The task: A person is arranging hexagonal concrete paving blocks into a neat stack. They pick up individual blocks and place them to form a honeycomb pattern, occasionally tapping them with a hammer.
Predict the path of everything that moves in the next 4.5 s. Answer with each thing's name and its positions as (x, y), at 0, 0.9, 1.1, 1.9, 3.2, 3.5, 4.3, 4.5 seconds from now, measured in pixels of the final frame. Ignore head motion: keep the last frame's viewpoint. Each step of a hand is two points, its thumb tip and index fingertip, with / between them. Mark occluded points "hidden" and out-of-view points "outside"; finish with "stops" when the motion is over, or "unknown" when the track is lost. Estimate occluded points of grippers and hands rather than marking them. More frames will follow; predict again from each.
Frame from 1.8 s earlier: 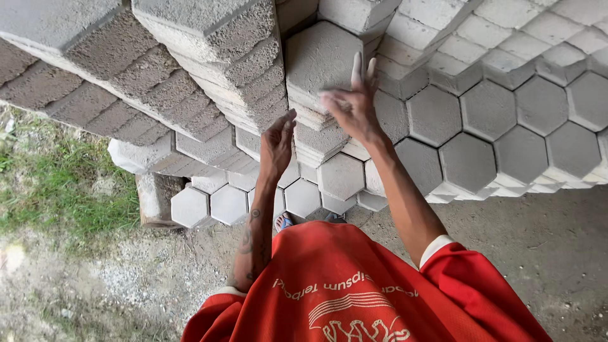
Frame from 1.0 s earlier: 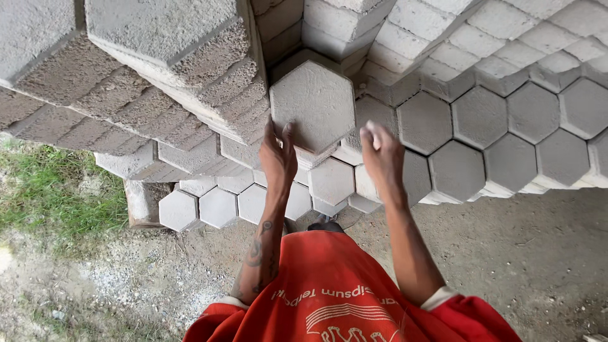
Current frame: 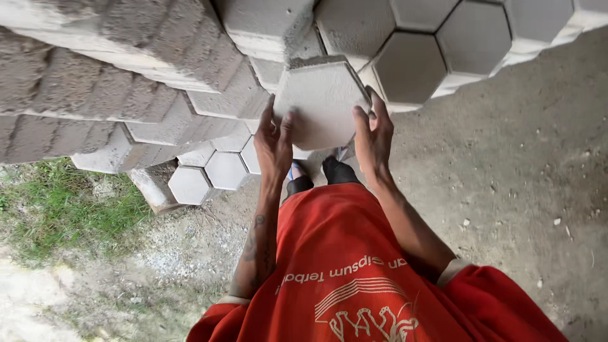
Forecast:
hexagonal concrete paving block: (321, 105) (339, 101) (340, 94) (340, 82) (331, 103) stops
hexagonal concrete paving block: hidden hidden hidden hidden outside outside (275, 12) (285, 21)
left hand: (288, 113)/(273, 96) (320, 107)/(312, 98) (327, 125)/(317, 104) (324, 122)/(329, 106) (321, 135)/(328, 112) (310, 155)/(292, 140) (253, 66)/(244, 61) (255, 54)/(232, 40)
right hand: (357, 106)/(367, 84) (352, 115)/(364, 107) (341, 124)/(361, 106) (335, 123)/(341, 106) (337, 139)/(350, 118) (332, 142)/(339, 132) (303, 38)/(320, 33) (329, 46)/(337, 53)

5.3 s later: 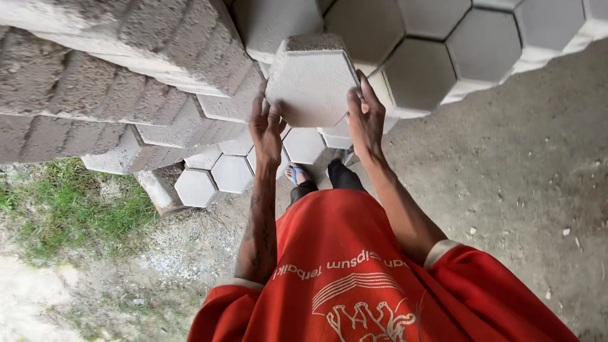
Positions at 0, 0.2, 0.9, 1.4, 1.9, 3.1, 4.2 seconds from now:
hexagonal concrete paving block: (313, 85) (338, 123) (347, 112) (348, 113) (346, 95) (339, 114) (339, 114)
hexagonal concrete paving block: (275, 19) (275, 19) (275, 19) (275, 19) (275, 19) (275, 19) (293, 60)
left hand: (276, 102)/(264, 80) (304, 130)/(296, 111) (323, 116)/(315, 105) (324, 147)/(337, 126) (327, 132)/(337, 111) (304, 122)/(304, 112) (271, 86)/(253, 67)
right hand: (351, 91)/(359, 74) (367, 129)/(376, 117) (368, 118)/(375, 110) (346, 148)/(352, 120) (342, 131)/(350, 107) (344, 69)/(342, 54) (330, 61)/(345, 51)

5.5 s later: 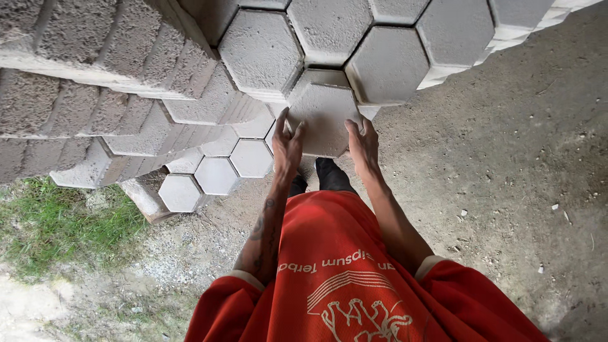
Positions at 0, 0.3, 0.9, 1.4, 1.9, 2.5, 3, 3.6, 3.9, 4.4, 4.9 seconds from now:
hexagonal concrete paving block: (323, 119) (322, 108) (323, 106) (324, 96) (323, 101) (315, 110) stops
left hand: (303, 123)/(287, 108) (305, 117)/(289, 98) (309, 142)/(315, 117) (311, 132)/(317, 105) (310, 139)/(315, 111) (290, 180)/(281, 170) (215, 191)/(217, 175) outside outside outside outside
right hand: (346, 118)/(357, 114) (346, 114)/(356, 107) (326, 142)/(338, 118) (327, 132)/(337, 107) (328, 138)/(338, 113) (318, 161)/(323, 133) (272, 169)/(278, 151) (77, 153)/(111, 94) outside outside outside

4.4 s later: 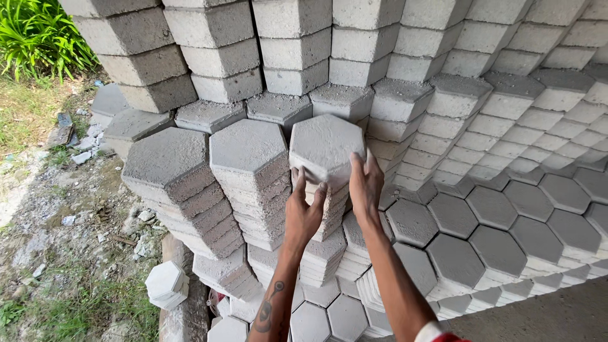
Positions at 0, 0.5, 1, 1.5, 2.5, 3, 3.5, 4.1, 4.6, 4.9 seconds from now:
hexagonal concrete paving block: (327, 144) (334, 163) (333, 163) (335, 174) (335, 337) (342, 296) (343, 295) (345, 288) (346, 289) (342, 292)
left hand: (324, 185)/(303, 166) (320, 177)/(298, 170) (315, 186)/(296, 176) (307, 194)/(295, 177) (319, 327)/(314, 325) (330, 290)/(326, 285) (329, 317)/(338, 296) (334, 302)/(340, 289) (333, 309)/(340, 290) (325, 331)/(324, 309)
right hand: (354, 152)/(365, 145) (381, 146)/(384, 139) (359, 147)/(362, 137) (364, 171)/(374, 153) (351, 341)/outside (352, 303)/(361, 301) (338, 320)/(346, 300) (343, 315)/(346, 296) (346, 316)/(348, 297) outside/(349, 330)

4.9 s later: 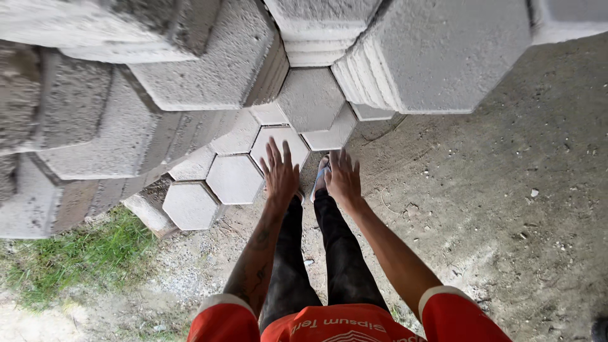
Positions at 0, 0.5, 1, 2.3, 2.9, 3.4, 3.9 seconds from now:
left hand: (298, 167)/(286, 141) (257, 258)/(248, 237) unknown
right hand: (326, 173)/(332, 148) (295, 217)/(301, 192) (139, 274)/(193, 137) unknown

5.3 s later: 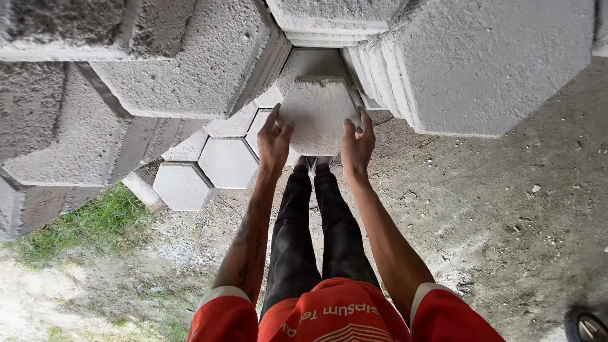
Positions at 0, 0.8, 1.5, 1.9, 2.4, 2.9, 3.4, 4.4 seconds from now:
hexagonal concrete paving block: (317, 117) (318, 107) (315, 89) (310, 91) stops
left hand: (291, 124)/(280, 105) (302, 145)/(304, 113) (302, 127)/(299, 93) (301, 139)/(295, 97) (288, 235)/(280, 241) unknown
right hand: (347, 120)/(359, 106) (329, 144)/(327, 118) (330, 128)/(326, 98) (330, 133)/(329, 121) (325, 193)/(337, 198) unknown

